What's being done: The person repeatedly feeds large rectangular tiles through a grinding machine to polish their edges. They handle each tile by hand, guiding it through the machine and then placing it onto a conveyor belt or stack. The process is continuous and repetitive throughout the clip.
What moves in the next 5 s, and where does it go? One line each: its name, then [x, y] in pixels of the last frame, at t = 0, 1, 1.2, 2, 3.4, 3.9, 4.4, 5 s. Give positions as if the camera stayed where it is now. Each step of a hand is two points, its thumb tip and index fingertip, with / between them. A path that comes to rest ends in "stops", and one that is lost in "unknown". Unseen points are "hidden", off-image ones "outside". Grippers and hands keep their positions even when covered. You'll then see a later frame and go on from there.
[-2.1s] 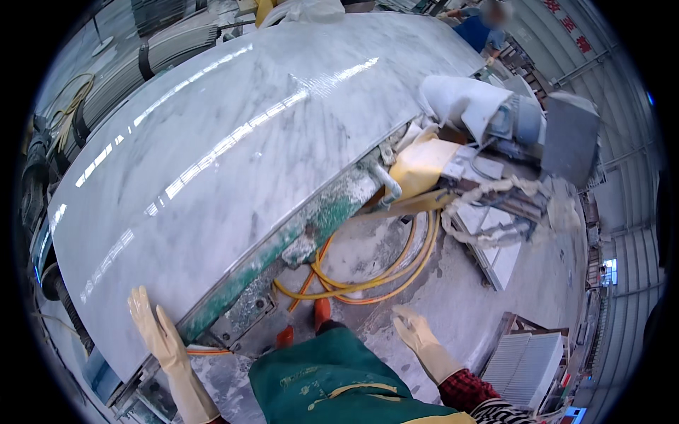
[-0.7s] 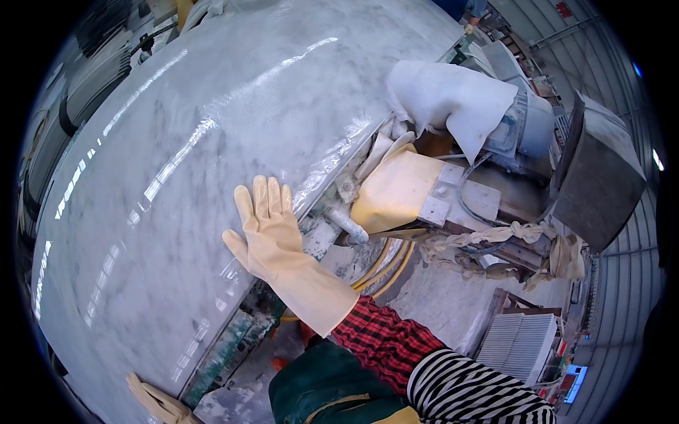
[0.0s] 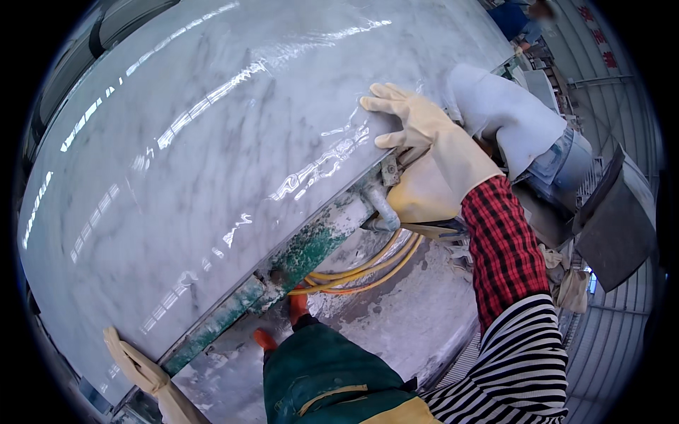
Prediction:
right hand: [384, 139]/[367, 102] [372, 137]/[366, 104] [374, 137]/[368, 102] [401, 231]/[405, 214] [306, 353]/[310, 337] [251, 391]/[253, 377] outside/[258, 416] outside

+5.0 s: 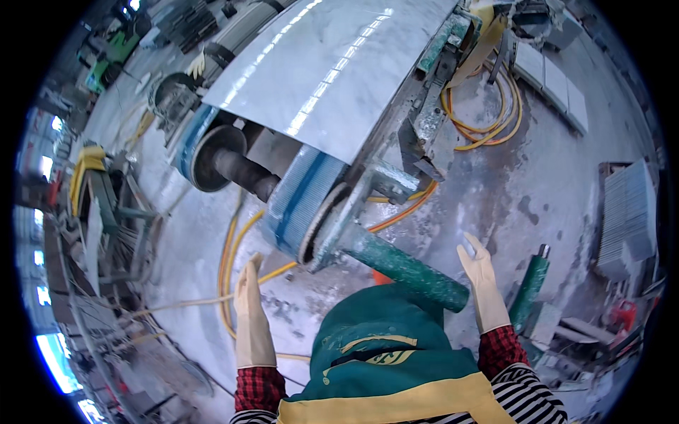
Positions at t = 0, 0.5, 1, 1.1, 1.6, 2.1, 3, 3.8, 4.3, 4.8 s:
polished grey-white marble tile: [294, 98] [294, 98] [294, 98] [294, 98] [294, 98] [324, 95] [321, 80] [300, 85] [311, 68] [315, 101]
left hand: [248, 264]/[258, 258] [213, 239]/[221, 233] [219, 202]/[218, 182] [224, 195]/[223, 169] [259, 142]/[276, 108] [259, 113]/[281, 100] [242, 87]/[276, 74] [199, 144]/[200, 139] [198, 145]/[200, 140] [191, 137]/[195, 119]
right hand: [457, 249]/[463, 234] [360, 222]/[366, 203] [309, 253]/[314, 238] [328, 251]/[337, 236] [322, 289]/[337, 284] [302, 279]/[316, 275] [250, 169]/[267, 153] [284, 100]/[300, 104] [297, 94]/[310, 97] [307, 125]/[310, 128]

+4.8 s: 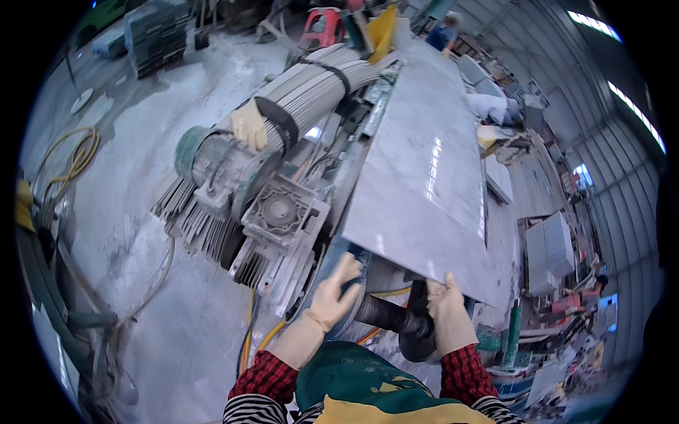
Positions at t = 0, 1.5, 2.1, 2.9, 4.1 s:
polished grey-white marble tile: [424, 238] [494, 318] [506, 393] [496, 402] [519, 398]
left hand: [357, 289]/[352, 261] [478, 265]/[460, 255] [505, 366]/[493, 364] [496, 374]/[485, 366] [499, 377]/[492, 381]
right hand: [452, 272]/[443, 270] [451, 348]/[440, 344] [499, 411]/[491, 410] outside outside/[481, 423]

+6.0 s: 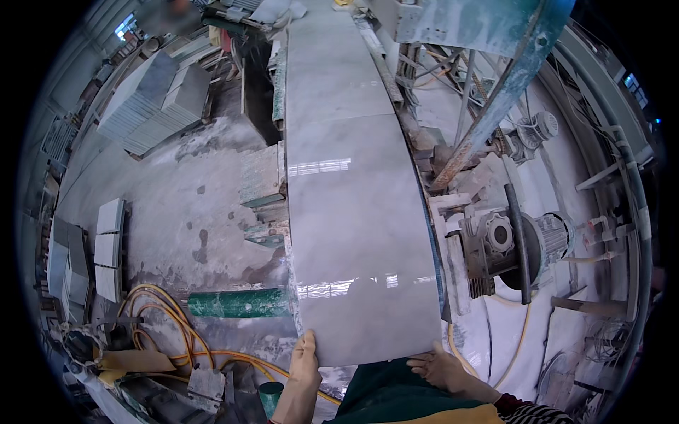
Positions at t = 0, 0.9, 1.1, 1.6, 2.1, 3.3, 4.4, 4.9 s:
polished grey-white marble tile: [363, 235] [362, 227] [365, 225] [362, 260] [357, 248] stops
left hand: [307, 332]/[320, 334] [292, 322]/[295, 328] [293, 320]/[296, 323] [289, 315]/[287, 313] [256, 400]/[240, 390] outside outside outside
right hand: [427, 346]/[411, 347] [420, 333]/[407, 342] [419, 331]/[406, 340] [412, 308]/[396, 318] [349, 354]/[357, 360] outside outside outside

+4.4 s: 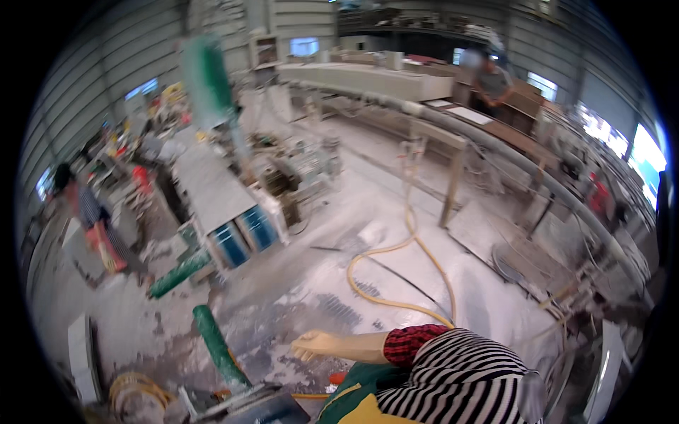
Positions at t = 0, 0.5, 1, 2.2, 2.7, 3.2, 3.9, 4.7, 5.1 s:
right hand: [295, 339]/[296, 346] [286, 339]/[288, 346] [267, 359]/[271, 367] [278, 351]/[282, 359] [263, 363]/[268, 372] [235, 385]/[239, 392] [213, 411]/[200, 411] outside [203, 411]/[189, 412]

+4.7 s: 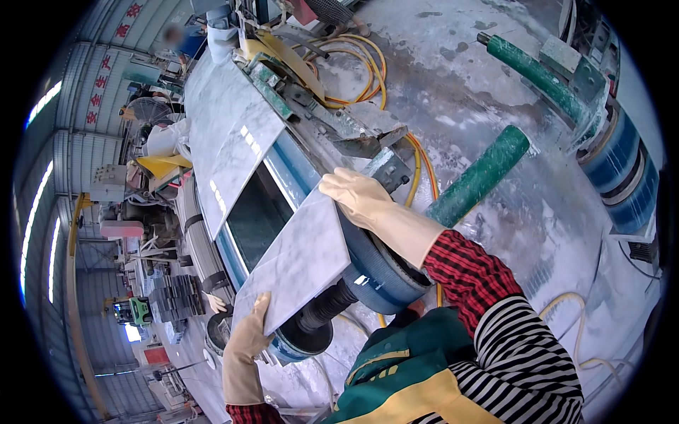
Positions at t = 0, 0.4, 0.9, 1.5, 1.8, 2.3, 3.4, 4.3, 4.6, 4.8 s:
polished grey-white marble tile: [295, 260] [294, 260] [293, 258] [315, 274] [313, 283] [323, 280] [338, 255] [334, 276] [356, 265] [419, 232]
left hand: [272, 336]/[263, 292] [270, 336]/[264, 291] [273, 335]/[266, 293] [311, 326]/[302, 302] [327, 317]/[320, 300] [351, 311]/[341, 291] [371, 295]/[363, 274] [264, 282]/[263, 284] [254, 276]/[252, 276] [302, 232]/[294, 239]
right hand: [332, 195]/[326, 190] [357, 254]/[343, 239] [374, 321]/[365, 305] [344, 332]/[340, 317] [354, 333]/[359, 323] [387, 286]/[398, 295] [389, 284]/[398, 304] [367, 317]/[374, 320] [380, 321]/[382, 321] [455, 284]/[455, 279]

